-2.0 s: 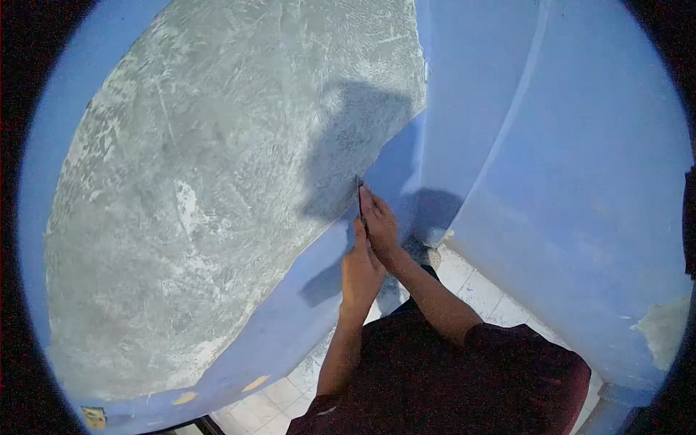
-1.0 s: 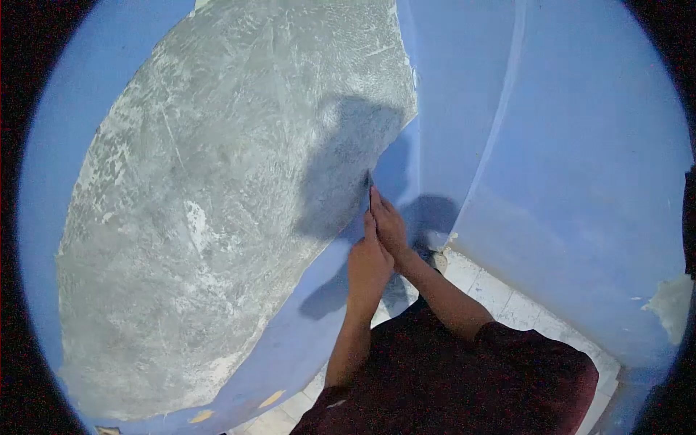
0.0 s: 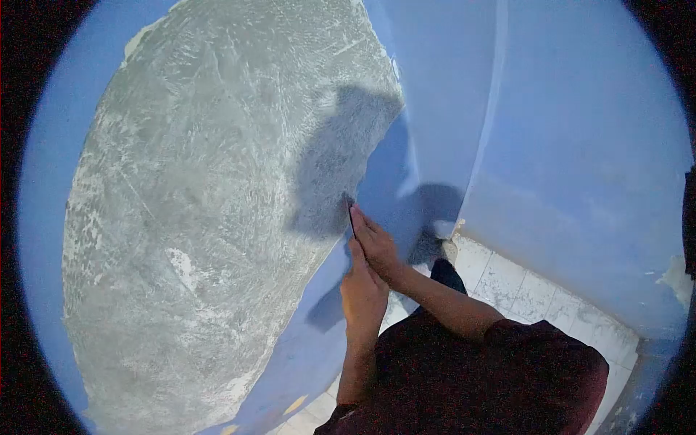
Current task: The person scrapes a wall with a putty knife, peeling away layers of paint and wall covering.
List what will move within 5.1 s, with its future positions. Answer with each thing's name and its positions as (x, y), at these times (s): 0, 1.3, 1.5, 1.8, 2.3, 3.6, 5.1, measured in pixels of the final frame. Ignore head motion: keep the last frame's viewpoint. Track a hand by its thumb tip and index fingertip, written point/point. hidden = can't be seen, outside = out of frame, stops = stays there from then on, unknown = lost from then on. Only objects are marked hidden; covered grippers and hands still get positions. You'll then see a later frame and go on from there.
left hand: (374, 267)/(348, 240) (373, 261)/(350, 234) (379, 261)/(354, 237) (381, 261)/(352, 233) (383, 259)/(354, 233) (365, 237)/(364, 221) (368, 249)/(361, 229)
right hand: (354, 239)/(354, 209) (356, 238)/(357, 204) (357, 235)/(357, 205) (357, 233)/(356, 205) (361, 227)/(358, 205) (367, 225)/(368, 196) (361, 232)/(360, 202)

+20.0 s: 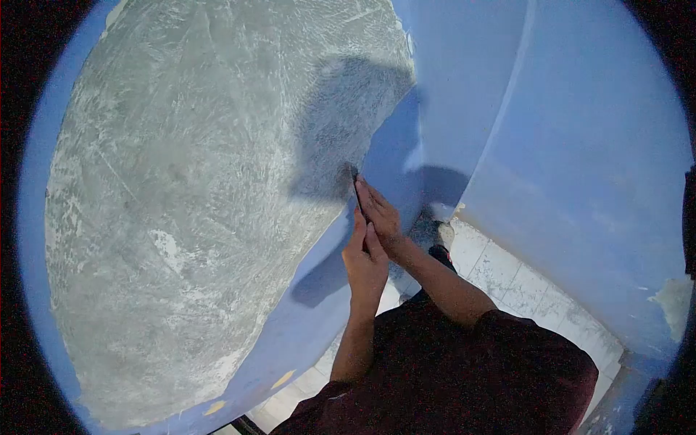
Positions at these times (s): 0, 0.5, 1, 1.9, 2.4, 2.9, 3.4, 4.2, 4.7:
metal putty knife with dark handle: (362, 212) (366, 204) (362, 214) (369, 201) (353, 219) (362, 212) (366, 203) (371, 185) (380, 177)
left hand: (371, 226)/(358, 205) (373, 217)/(363, 197) (369, 226)/(358, 207) (373, 217)/(365, 199) (354, 236)/(351, 219) (363, 227)/(358, 213) (376, 229)/(365, 210) (380, 205)/(366, 201) (386, 196)/(371, 193)
right hand: (359, 208)/(358, 181) (363, 199)/(365, 170) (357, 210)/(358, 181) (364, 198)/(367, 168) (402, 240)/(403, 231) (442, 281)/(444, 276) (445, 238)/(441, 233) (461, 198)/(456, 199) (454, 192)/(450, 196)

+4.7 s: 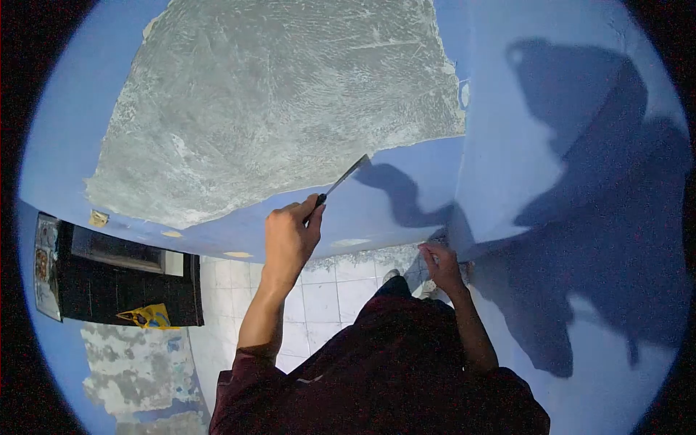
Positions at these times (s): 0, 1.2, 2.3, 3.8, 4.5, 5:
metal putty knife with dark handle: (331, 190) (326, 192) (332, 234) (393, 255) (380, 212) (313, 206)
left hand: (319, 206)/(313, 196) (315, 207)/(313, 203) (330, 244)/(327, 243) (386, 242)/(404, 258) (375, 235)/(385, 228) (303, 228)/(315, 227)
right hand: (424, 249)/(423, 248) (408, 258)/(408, 251) (403, 261)/(403, 249) (377, 218)/(384, 233) (384, 183)/(379, 202) (326, 186)/(313, 198)

